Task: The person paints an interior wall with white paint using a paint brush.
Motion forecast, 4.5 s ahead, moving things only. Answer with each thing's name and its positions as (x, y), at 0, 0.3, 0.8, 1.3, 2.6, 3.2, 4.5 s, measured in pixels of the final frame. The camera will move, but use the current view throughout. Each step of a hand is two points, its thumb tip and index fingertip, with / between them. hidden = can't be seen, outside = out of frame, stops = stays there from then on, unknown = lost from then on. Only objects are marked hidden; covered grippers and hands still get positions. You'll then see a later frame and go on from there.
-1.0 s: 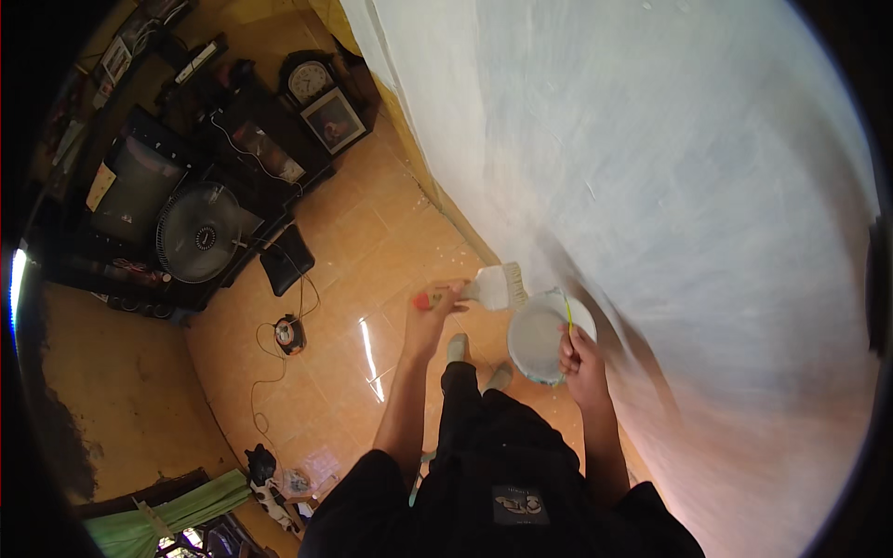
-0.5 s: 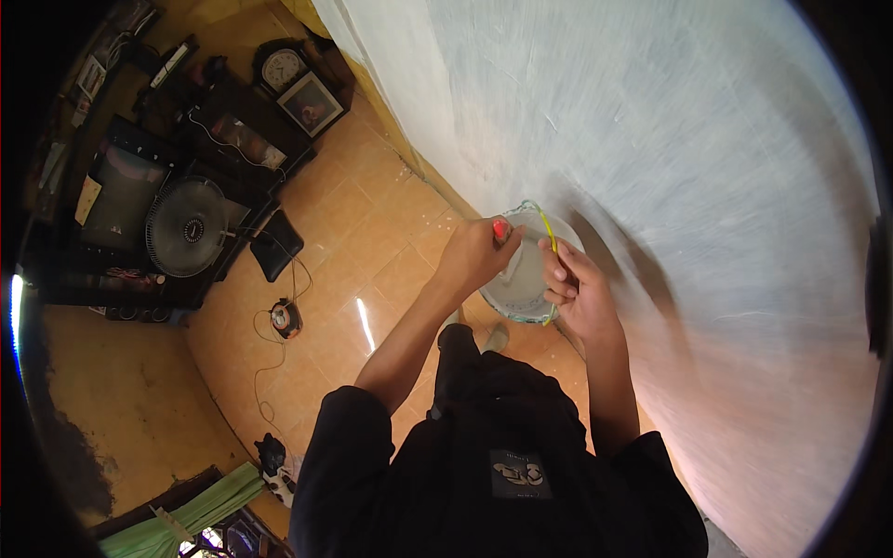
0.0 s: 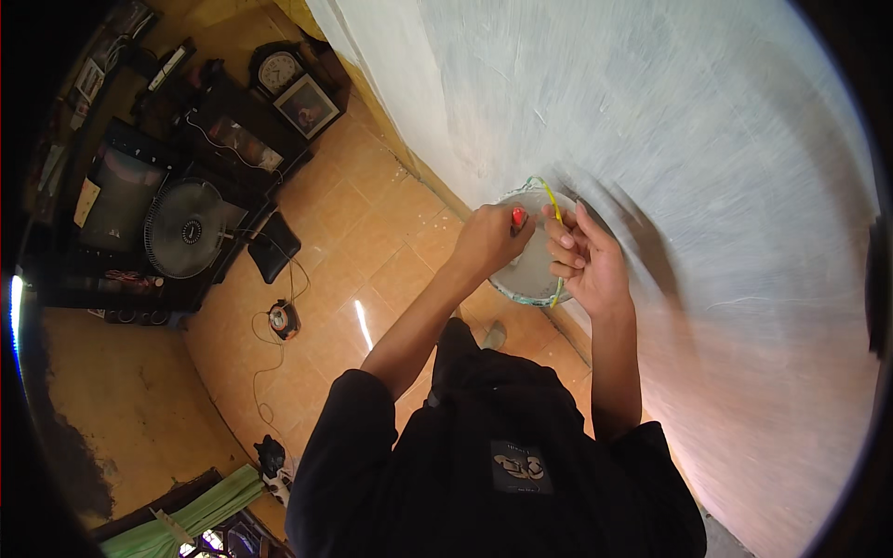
paint brush with red-tipped handle: (518, 223) (516, 221) (513, 218) (498, 225) (493, 227) (486, 235) (508, 233)
small paint bucket with yellow handle: (533, 251) (532, 250) (529, 248) (533, 253) (519, 303) (522, 306) (529, 320)
left hand: (532, 221)/(511, 231) (529, 221)/(511, 230) (525, 217)/(505, 228) (469, 193)/(479, 208) (476, 235)/(479, 233) (481, 236)/(482, 236) (496, 240)/(500, 238)
right hand: (580, 206)/(544, 215) (582, 201)/(544, 213) (577, 197)/(542, 210) (584, 205)/(554, 212) (552, 293)/(534, 302) (557, 298)/(539, 309) (561, 311)/(545, 322)

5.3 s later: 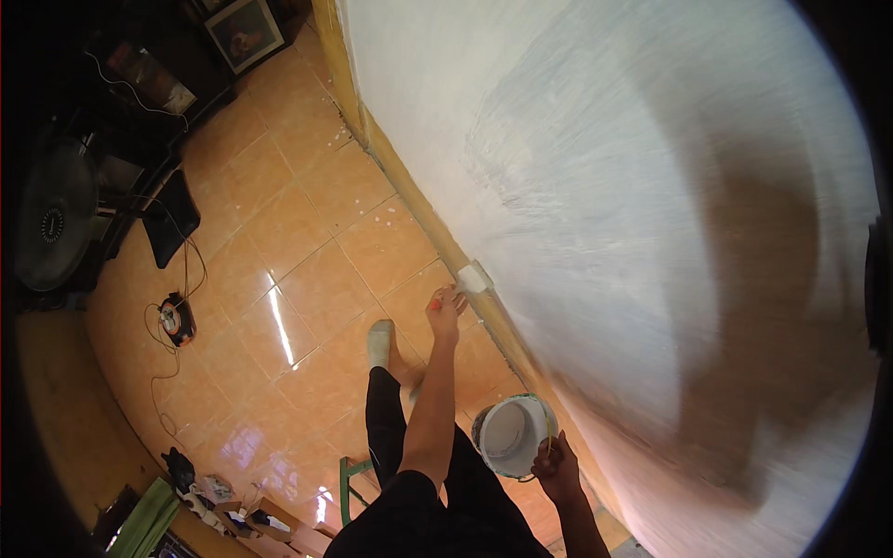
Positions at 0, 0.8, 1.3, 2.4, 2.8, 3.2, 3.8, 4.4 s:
paint brush with red-tipped handle: (465, 285) (480, 255) (461, 263) (473, 241) (541, 330) (392, 449) (379, 467) (466, 447)
small paint bucket with yellow handle: (516, 435) (516, 425) (502, 434) (494, 438) (484, 432) (472, 435) outside hidden
left hand: (447, 286)/(455, 288) (440, 263)/(453, 270) (447, 263)/(455, 266) (455, 244)/(466, 247) (494, 356)/(508, 359) (389, 422)/(387, 423) (451, 451)/(386, 443) (522, 444)/(440, 444)
right hand: (564, 434)/(546, 446) (566, 421)/(545, 439) (547, 429)/(527, 444) (536, 434)/(519, 448) (524, 430)/(505, 438) (538, 439)/(509, 443) outside unknown

